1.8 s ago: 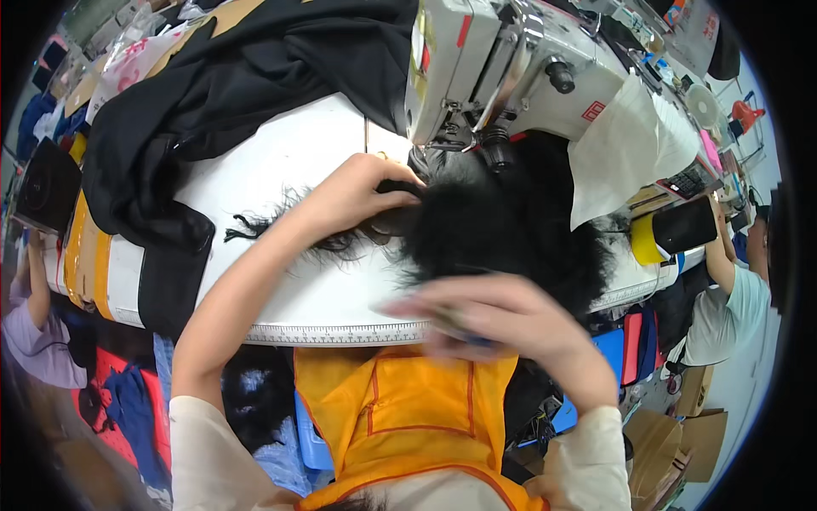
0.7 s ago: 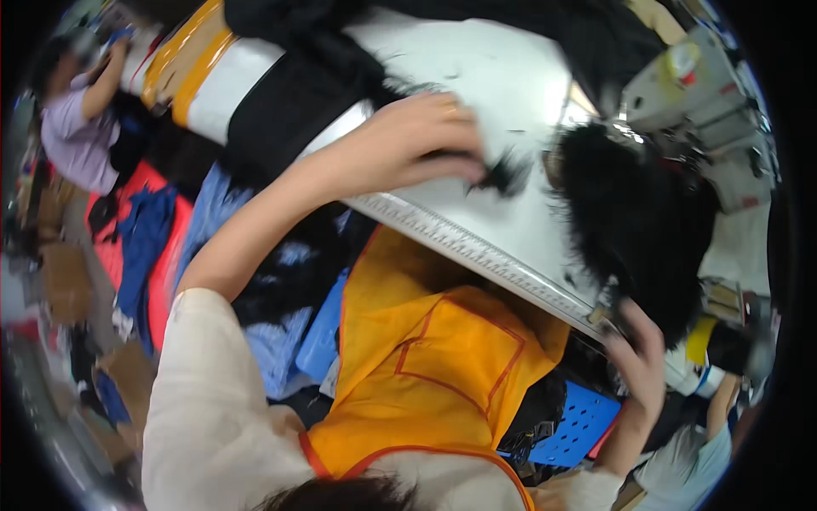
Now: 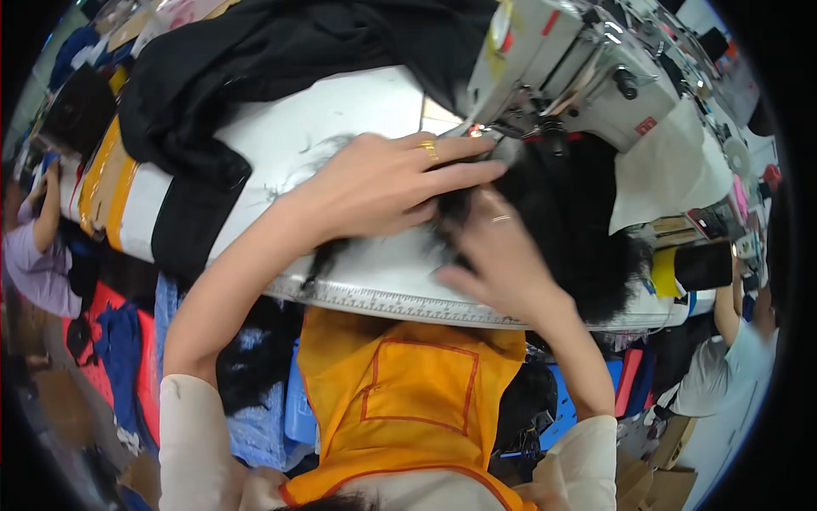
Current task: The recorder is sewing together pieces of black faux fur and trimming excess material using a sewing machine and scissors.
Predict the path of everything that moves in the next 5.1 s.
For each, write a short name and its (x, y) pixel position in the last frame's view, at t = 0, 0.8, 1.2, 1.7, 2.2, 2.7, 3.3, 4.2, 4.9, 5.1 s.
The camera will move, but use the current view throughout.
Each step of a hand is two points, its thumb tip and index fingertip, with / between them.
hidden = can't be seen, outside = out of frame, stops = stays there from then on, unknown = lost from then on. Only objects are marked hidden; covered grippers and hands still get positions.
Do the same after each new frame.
black garment with fur trim: (511, 179) (438, 38) (316, 31) (331, 93) (204, 71) (245, 12) (268, 34) (265, 48) (245, 128) (236, 76)
short black fur offcut: (329, 243) (321, 77) hidden hidden hidden hidden hidden hidden hidden hidden
left hand: (424, 196)/(467, 171) (393, 28)/(410, 25) (116, 37)/(121, 31) (332, 224)/(348, 154) (155, 54)/(171, 59) unknown
right hand: (452, 264)/(445, 211) (550, 184)/(548, 160) (594, 115)/(593, 93) (509, 134)/(506, 118) (483, 254)/(468, 225) (330, 207)/(313, 194) (394, 136)/(389, 125) (422, 189)/(418, 179) (347, 298)/(336, 270) (323, 298)/(320, 280)

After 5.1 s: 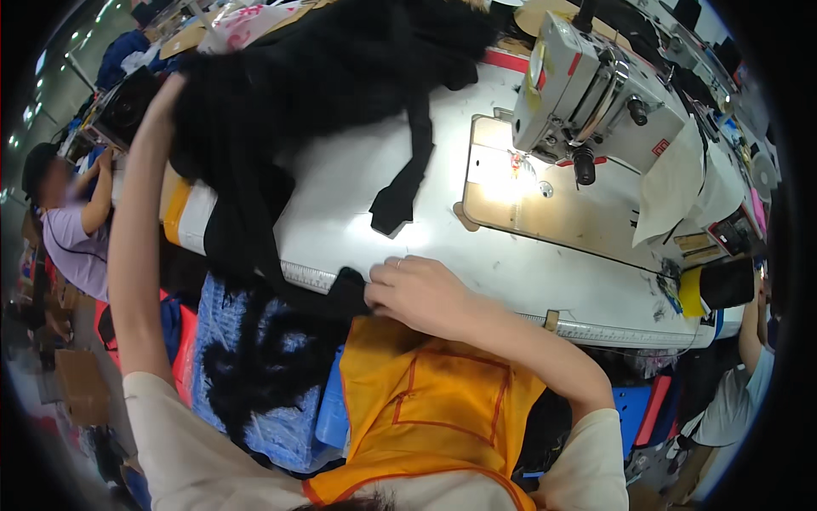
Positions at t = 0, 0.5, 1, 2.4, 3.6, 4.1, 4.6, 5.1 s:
black garment with fur trim: (300, 96) (332, 85) (302, 117) (371, 100) (371, 100) (371, 100) (333, 119) (352, 107)
long black fur strip: (262, 370) (262, 370) (262, 370) (246, 365) (208, 422) (265, 426) (298, 401) (354, 374)
left hand: (198, 78)/(211, 72) (260, 58)/(266, 48) (143, 81)/(175, 36) (232, 346)/(228, 329) (119, 418)/(128, 419) (183, 429)/(182, 420) (289, 238)/(273, 179) (317, 192)/(323, 157)
right hand: (376, 302)/(375, 285) (446, 215)/(433, 208) (434, 215)/(430, 200) (376, 359)/(371, 359) (346, 427)/(328, 417) (531, 396)/(535, 383) (488, 372)/(457, 359) (500, 253)/(503, 198)

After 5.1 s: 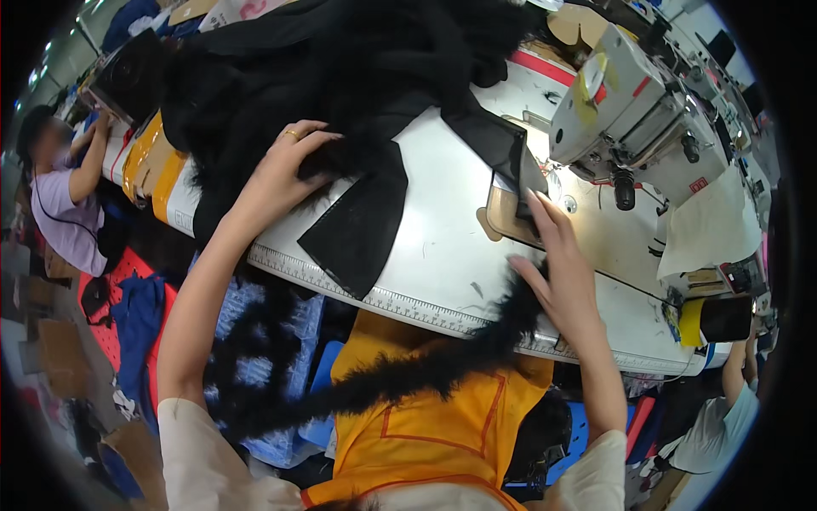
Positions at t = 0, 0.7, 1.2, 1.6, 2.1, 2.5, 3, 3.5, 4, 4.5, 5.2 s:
black garment with fur trim: (370, 89) (409, 93) (319, 105) stops
long black fur strip: (357, 390) (333, 372) (326, 377) (328, 370) (315, 379) (317, 374) (311, 372) (314, 370) (296, 368) (340, 366) (361, 375)
black fur strip with cord end: (223, 266) (223, 266) (223, 266) (246, 256) (180, 290) (203, 289) (225, 273) (232, 269) (221, 278) (232, 282) (232, 282)
left hand: (325, 178)/(336, 140) (325, 110)/(352, 87) (283, 315)/(279, 310) (247, 263)/(242, 245) (168, 312)/(176, 313) (184, 286)/(204, 294) (215, 311)/(202, 299) (233, 299)/(221, 283) (214, 295)/(219, 295) (332, 400)/(340, 392) (335, 384)/(340, 390)
right hand: (518, 266)/(528, 208) (447, 216)/(444, 194) (496, 228)/(482, 212) (488, 240)/(474, 223) (482, 237)/(467, 222) (510, 261)/(493, 230) (501, 271)/(479, 247) (507, 275)/(487, 250) (419, 389)/(396, 377) (405, 371)/(390, 360) (451, 337)/(457, 310)

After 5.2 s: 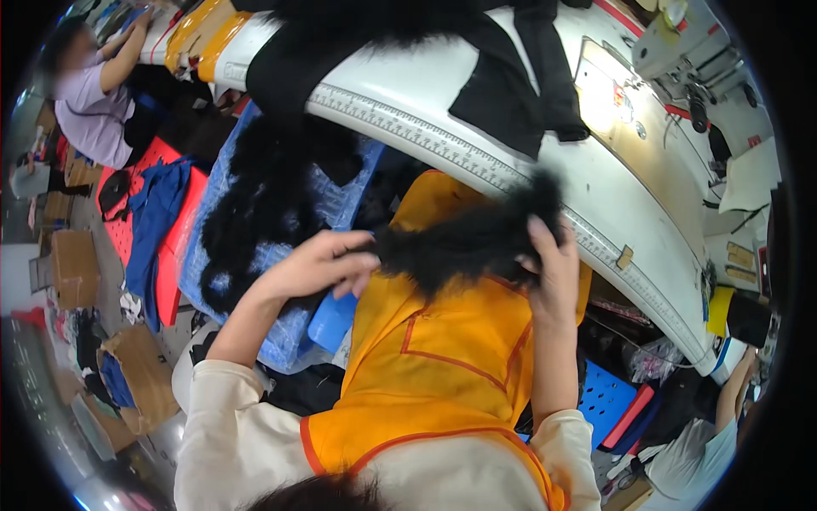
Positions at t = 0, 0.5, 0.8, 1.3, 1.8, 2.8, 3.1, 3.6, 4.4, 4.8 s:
long black fur strip: (408, 253) (369, 251) (368, 260) (355, 267) (343, 270) (354, 262) (479, 280) (460, 319) (427, 322) (392, 336)
black fur strip with cord end: (271, 160) (271, 160) (266, 177) (197, 167) (245, 150) (447, 198) (462, 239) (588, 176) (552, 226) (482, 249)
left hand: (375, 261)/(378, 271) (327, 223)/(331, 216) (246, 206)/(236, 189) (192, 176)/(206, 173) (226, 145)/(264, 132) (257, 190)/(267, 171) (428, 257)/(446, 215) (573, 209)/(552, 190) (507, 247)/(510, 247) (460, 270)/(470, 277)
right hand: (518, 224)/(523, 202) (511, 281)/(512, 272) (501, 276)/(498, 268) (463, 272)/(460, 266) (379, 245)/(374, 207) (516, 193)/(499, 181) (474, 263)/(475, 228) (644, 279)/(657, 264) (609, 274)/(611, 220) (544, 290)/(526, 262)

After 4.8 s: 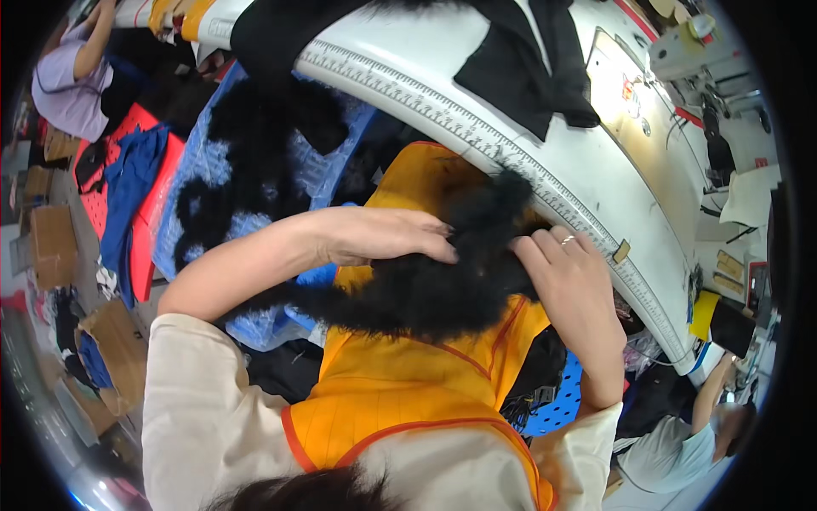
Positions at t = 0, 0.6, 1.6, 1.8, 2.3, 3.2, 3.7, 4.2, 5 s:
long black fur strip: (370, 313) (327, 323) stops
black fur strip with cord end: (479, 230) (427, 229) (314, 236) (241, 183) (254, 176) (251, 167) (251, 224) (250, 161) (245, 184)
left hand: (453, 252)/(462, 258) (314, 172)/(368, 162) (270, 183)/(290, 187) (235, 190)/(247, 194) (253, 183)/(269, 180) (220, 207)/(234, 206) (195, 219)/(208, 208) (251, 229)/(265, 234) (248, 192)/(256, 182)
right hand: (538, 278)/(522, 247) (409, 241)/(390, 238) (307, 227)/(310, 223) (270, 163)/(264, 143) (268, 149)/(263, 149) (291, 135)/(280, 127) (300, 218)/(293, 208) (242, 177)/(238, 178) (254, 185)/(238, 171)

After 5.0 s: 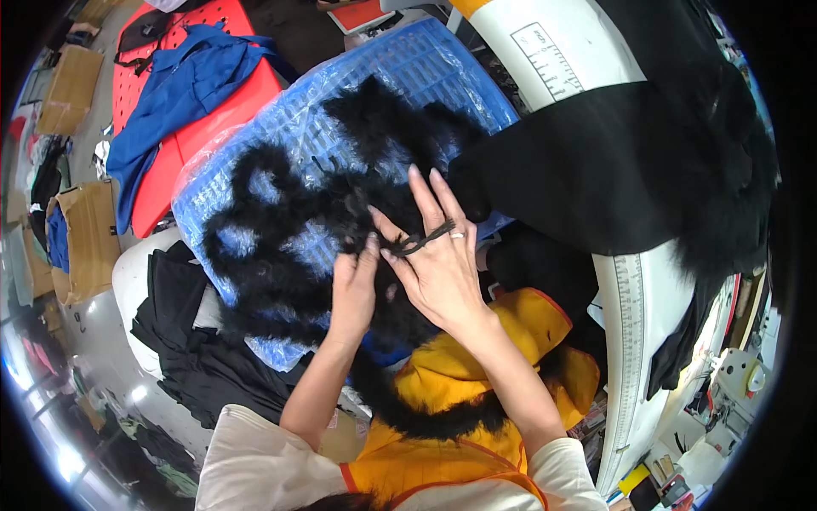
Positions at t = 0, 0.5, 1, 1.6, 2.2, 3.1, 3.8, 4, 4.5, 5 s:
black fur strip with cord end: (377, 236) (354, 231) (348, 209) (355, 240) (354, 230) (365, 238) (369, 228) (307, 281) (314, 296) (354, 271)
left hand: (373, 245)/(382, 230) (323, 264)/(337, 275) (300, 223)/(330, 224) (327, 244)/(342, 252) (334, 247)/(354, 258) (339, 227)/(363, 228) (280, 228)/(297, 222) (206, 240)/(223, 230) (257, 254)/(277, 248) (307, 193)/(321, 179)
right hand: (396, 254)/(380, 222) (378, 153)/(361, 132) (393, 156)/(373, 145) (421, 148)/(434, 122) (391, 262)/(383, 238) (386, 231)/(378, 206) (425, 183)/(425, 163) (476, 131)/(476, 120) (525, 124)/(520, 120) (435, 382)/(423, 379)

